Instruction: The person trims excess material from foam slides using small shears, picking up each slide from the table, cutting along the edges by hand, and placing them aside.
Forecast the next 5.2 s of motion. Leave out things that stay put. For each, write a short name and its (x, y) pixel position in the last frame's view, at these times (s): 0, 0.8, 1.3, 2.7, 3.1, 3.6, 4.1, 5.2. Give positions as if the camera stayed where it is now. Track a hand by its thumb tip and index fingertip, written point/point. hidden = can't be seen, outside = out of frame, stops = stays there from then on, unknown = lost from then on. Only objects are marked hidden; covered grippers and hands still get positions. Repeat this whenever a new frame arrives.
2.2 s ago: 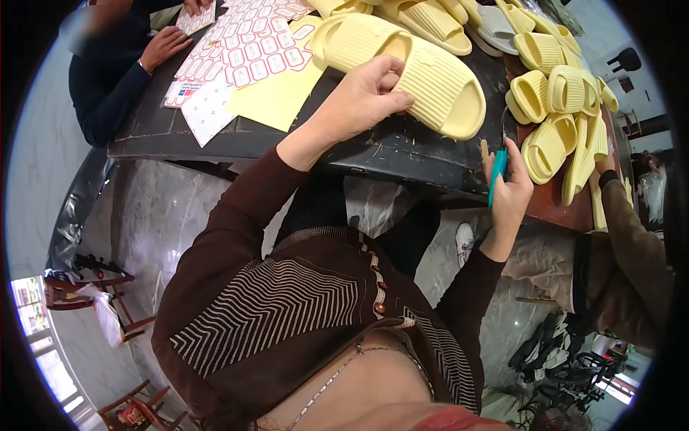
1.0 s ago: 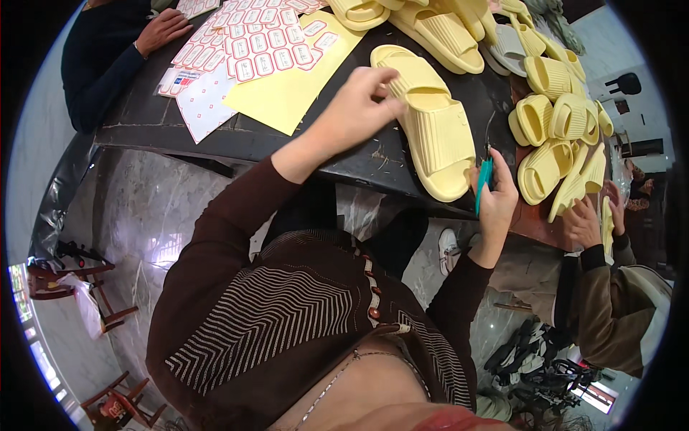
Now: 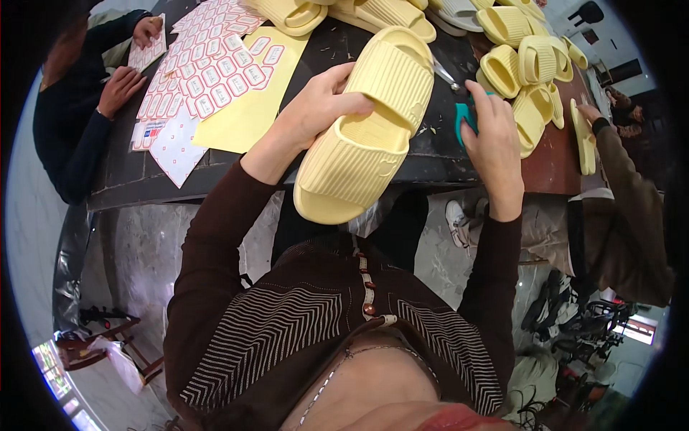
yellow foam slide: (368, 125) (347, 135) (339, 137) (439, 128) (575, 43) (566, 45) (565, 31) (565, 31)
yellow foam slide: hidden hidden hidden hidden outside outside outside (426, 67)
left hand: (370, 103)/(378, 77) (372, 113)/(373, 83) (374, 114)/(375, 85) (390, 54)/(412, 67) (549, 3)/(559, 12) (542, 43)/(535, 37) outside (408, 50)/(403, 32)
right hand: (467, 117)/(470, 84) (465, 120)/(460, 82) (466, 122)/(462, 87) (452, 121)/(464, 100) (451, 121)/(462, 98) (458, 123)/(470, 103) (455, 119)/(466, 98) (465, 122)/(478, 102)

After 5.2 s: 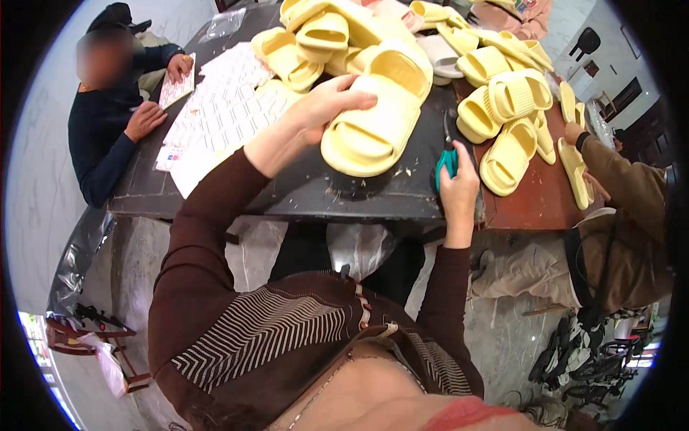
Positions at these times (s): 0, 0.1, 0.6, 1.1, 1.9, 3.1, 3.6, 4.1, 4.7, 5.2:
teal-handled shears: (448, 153) (447, 153) (444, 156) (414, 153) (413, 141) stops
yellow foam slide: (379, 108) (364, 129) (342, 148) (332, 151) (311, 154) (299, 154) stops
left hand: (376, 97)/(379, 83) (364, 125)/(365, 101) (338, 159)/(338, 122) (339, 153)/(342, 125) (340, 156)/(342, 125) (333, 153)/(339, 122) (333, 150)/(343, 126) (335, 150)/(341, 123) (338, 153)/(337, 122) (339, 155)/(340, 121)
right hand: (445, 163)/(456, 142) (444, 162)/(456, 140) (441, 166)/(451, 139) (423, 169)/(418, 129) (426, 160)/(414, 118) (429, 158)/(413, 116) (429, 155)/(411, 114) stops

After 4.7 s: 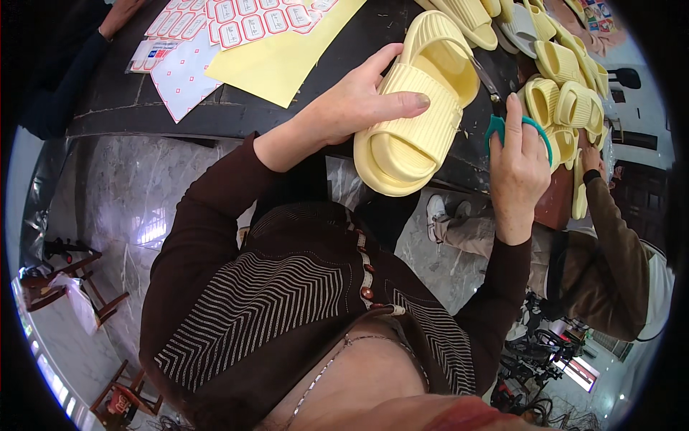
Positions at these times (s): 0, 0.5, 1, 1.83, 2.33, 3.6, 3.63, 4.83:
teal-handled shears: (498, 112) (500, 113) (500, 115) (535, 145) (535, 143) (577, 206) (577, 208) (577, 200)
yellow foam slide: (418, 102) (419, 103) (419, 106) (457, 91) (460, 89) (479, 148) (478, 149) (475, 139)
left hand: (431, 103)/(413, 52) (430, 105)/(420, 53) (429, 108)/(420, 59) (408, 124)/(426, 64) (412, 129)/(426, 63) (401, 174)/(444, 103) (401, 174)/(444, 103) (410, 162)/(448, 97)
right hand: (504, 136)/(513, 96) (504, 133)/(515, 96) (504, 136)/(514, 97) (530, 150)/(553, 124) (527, 152)/(550, 129) (576, 218)/(585, 188) (576, 219)/(585, 189) (566, 208)/(577, 180)

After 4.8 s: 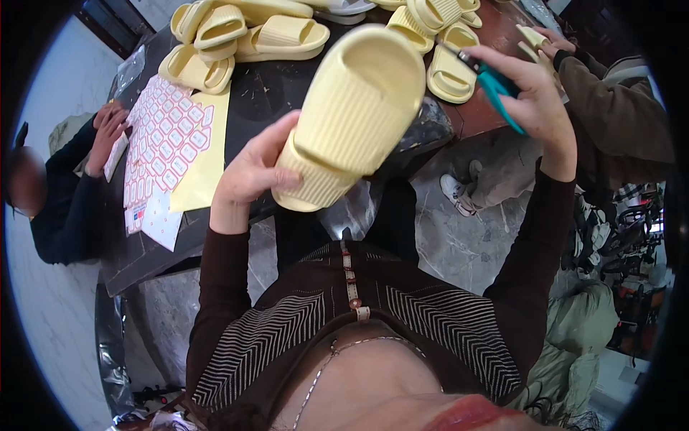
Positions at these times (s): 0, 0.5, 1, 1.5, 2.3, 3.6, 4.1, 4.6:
teal-handled shears: (484, 73) (440, 97) (403, 121) (415, 108) (411, 97) stops
yellow foam slide: (347, 121) (305, 77) (288, 72) (301, 71) outside hidden hidden hidden
left hand: (301, 181)/(308, 111) (273, 77)/(294, 69) (268, 76)/(278, 68) (278, 73)/(289, 65) outside (157, 56)/outside (42, 223)/(97, 59) (243, 18)/(250, 6)
right hand: (484, 91)/(465, 57) (437, 108)/(428, 77) (410, 129)/(399, 92) (413, 119)/(415, 88) (394, 100)/(401, 73) (415, 105)/(417, 83) (409, 104)/(415, 80) (409, 101)/(414, 77)

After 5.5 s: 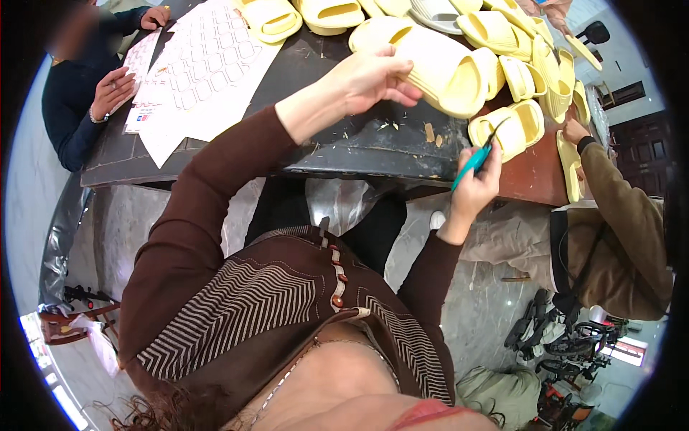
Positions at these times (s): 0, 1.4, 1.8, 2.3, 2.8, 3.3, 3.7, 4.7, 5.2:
teal-handled shears: (479, 155) (422, 169) (423, 169) (425, 168) (428, 170) (427, 170) (427, 170) (443, 174) (447, 171)
yellow foam slide: (420, 62) (397, 84) stops
left hand: (411, 61)/(416, 62) (379, 100)/(395, 92) (378, 100)/(394, 92) (378, 100)/(394, 93) (380, 101)/(395, 92) (382, 102)/(397, 93) (385, 104)/(399, 95) (397, 117)/(400, 107) (404, 125)/(403, 92)
right hand: (463, 152)/(488, 137) (404, 175)/(424, 147) (404, 174)/(424, 146) (410, 172)/(430, 144) (413, 175)/(432, 148) (411, 176)/(430, 149) (413, 173)/(432, 149) (422, 179)/(446, 157) (428, 176)/(449, 156)

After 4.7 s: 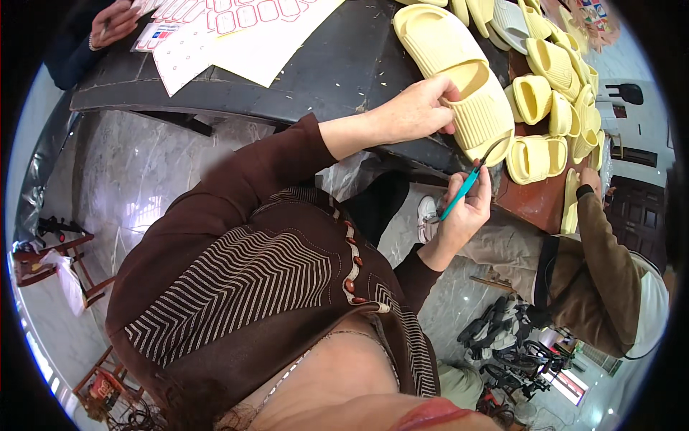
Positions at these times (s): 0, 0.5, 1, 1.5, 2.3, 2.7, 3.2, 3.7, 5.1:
teal-handled shears: (473, 178) (477, 177) (467, 170) (451, 162) (437, 148) (435, 145) (435, 145) (437, 148) (493, 164)
yellow foam slide: (458, 82) (462, 79) (464, 80) (462, 83) (463, 101) (462, 102) (461, 101) (460, 101) (464, 90)
left hand: (453, 113)/(457, 102) (457, 123)/(466, 91) (437, 23)/(436, 10) (430, 19)/(425, 27) (414, 52)/(419, 44) (410, 54)/(418, 45) (412, 53)/(419, 46) (413, 52)/(419, 44) (428, 68)/(432, 60)
right hand: (452, 176)/(479, 163) (459, 176)/(483, 164) (447, 172)/(471, 155) (436, 163)/(459, 143) (422, 156)/(439, 136) (415, 149)/(429, 134) (415, 149)/(425, 135) (417, 151)/(428, 135) (476, 157)/(497, 143)

